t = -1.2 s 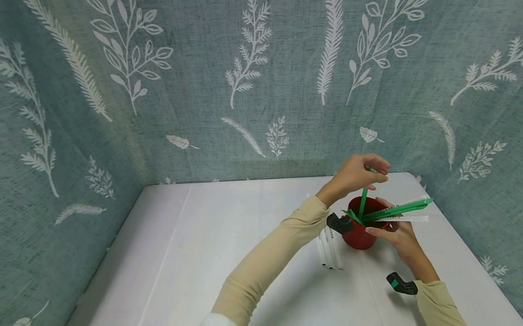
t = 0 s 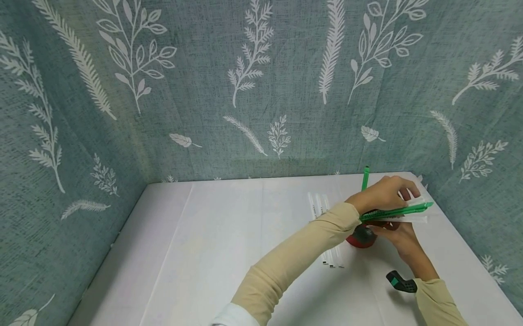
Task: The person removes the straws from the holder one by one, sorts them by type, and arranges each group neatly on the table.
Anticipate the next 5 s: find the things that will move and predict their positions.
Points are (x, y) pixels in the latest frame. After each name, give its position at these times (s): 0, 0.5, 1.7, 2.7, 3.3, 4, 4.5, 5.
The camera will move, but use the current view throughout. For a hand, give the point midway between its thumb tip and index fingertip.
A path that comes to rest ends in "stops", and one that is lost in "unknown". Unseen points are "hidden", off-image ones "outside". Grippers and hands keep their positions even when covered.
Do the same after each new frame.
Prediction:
white paper-wrapped straw: (406, 203) (399, 199) (383, 179) (366, 155) (348, 152) (321, 150) (311, 168) (308, 182)
left hand: (404, 202) (395, 196) (385, 163) (358, 133) (333, 127) (306, 129) (295, 141) (293, 154)

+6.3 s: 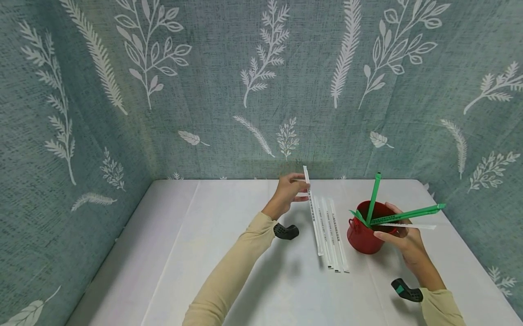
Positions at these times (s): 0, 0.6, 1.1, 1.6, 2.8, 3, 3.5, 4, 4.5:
white paper-wrapped straw: (313, 210) (315, 220) (316, 224) (316, 227) (317, 231) stops
left hand: (302, 180) (304, 191) (304, 194) (305, 199) (304, 209) (304, 207) (303, 206) (306, 198) (325, 189)

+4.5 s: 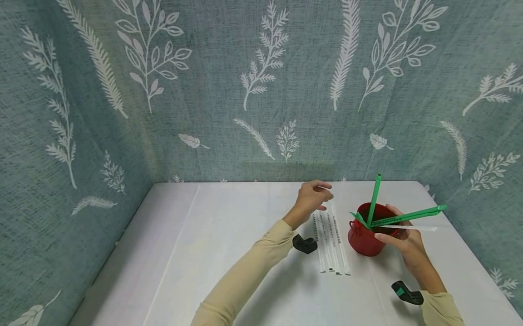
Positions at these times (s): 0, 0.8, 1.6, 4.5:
white paper-wrapped straw: (404, 227) (404, 227) (404, 227) (413, 206)
left hand: (325, 191) (358, 181) (402, 192) (406, 204)

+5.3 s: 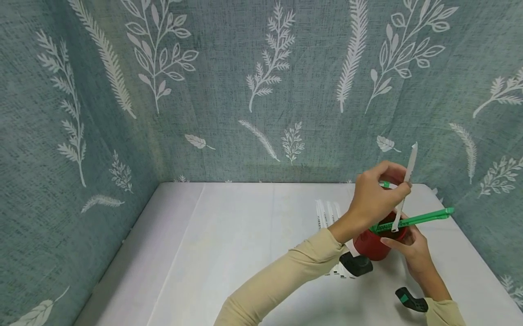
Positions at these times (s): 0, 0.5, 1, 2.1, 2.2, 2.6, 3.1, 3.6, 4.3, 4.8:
white paper-wrapped straw: (405, 187) (388, 173) (364, 168) (313, 159) (313, 162) (311, 174) (310, 192) (308, 206) (310, 221) (319, 244)
left hand: (398, 179) (382, 163) (356, 152) (303, 144) (302, 146) (299, 156) (299, 171) (301, 185) (304, 201) (306, 212)

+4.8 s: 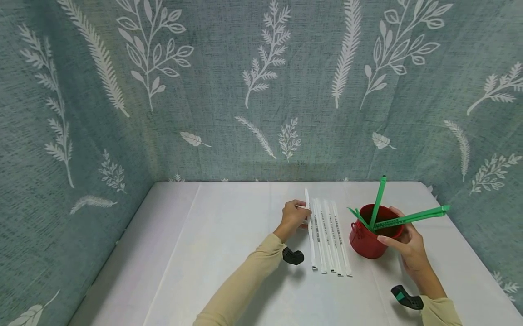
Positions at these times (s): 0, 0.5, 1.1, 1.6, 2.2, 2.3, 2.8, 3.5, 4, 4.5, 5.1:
green paper-wrapped straw: (361, 218) (361, 218) (361, 218) (361, 218) (361, 218) (361, 218) (363, 218) (362, 207) (359, 192) (347, 177) (332, 171)
left hand: (302, 208) (303, 212) (300, 211) (304, 208) (330, 204) (336, 205) (358, 216) (353, 207) (349, 186) (335, 164) (321, 157)

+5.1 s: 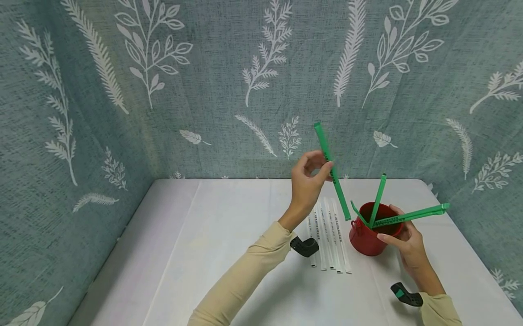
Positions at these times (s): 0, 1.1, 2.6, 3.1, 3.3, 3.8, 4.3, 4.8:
green paper-wrapped straw: (333, 171) (310, 190) (301, 218) (300, 223) (301, 224) (301, 227) stops
left hand: (321, 159) (299, 172) (293, 199) (292, 205) (293, 207) (292, 210) (291, 211) (291, 206)

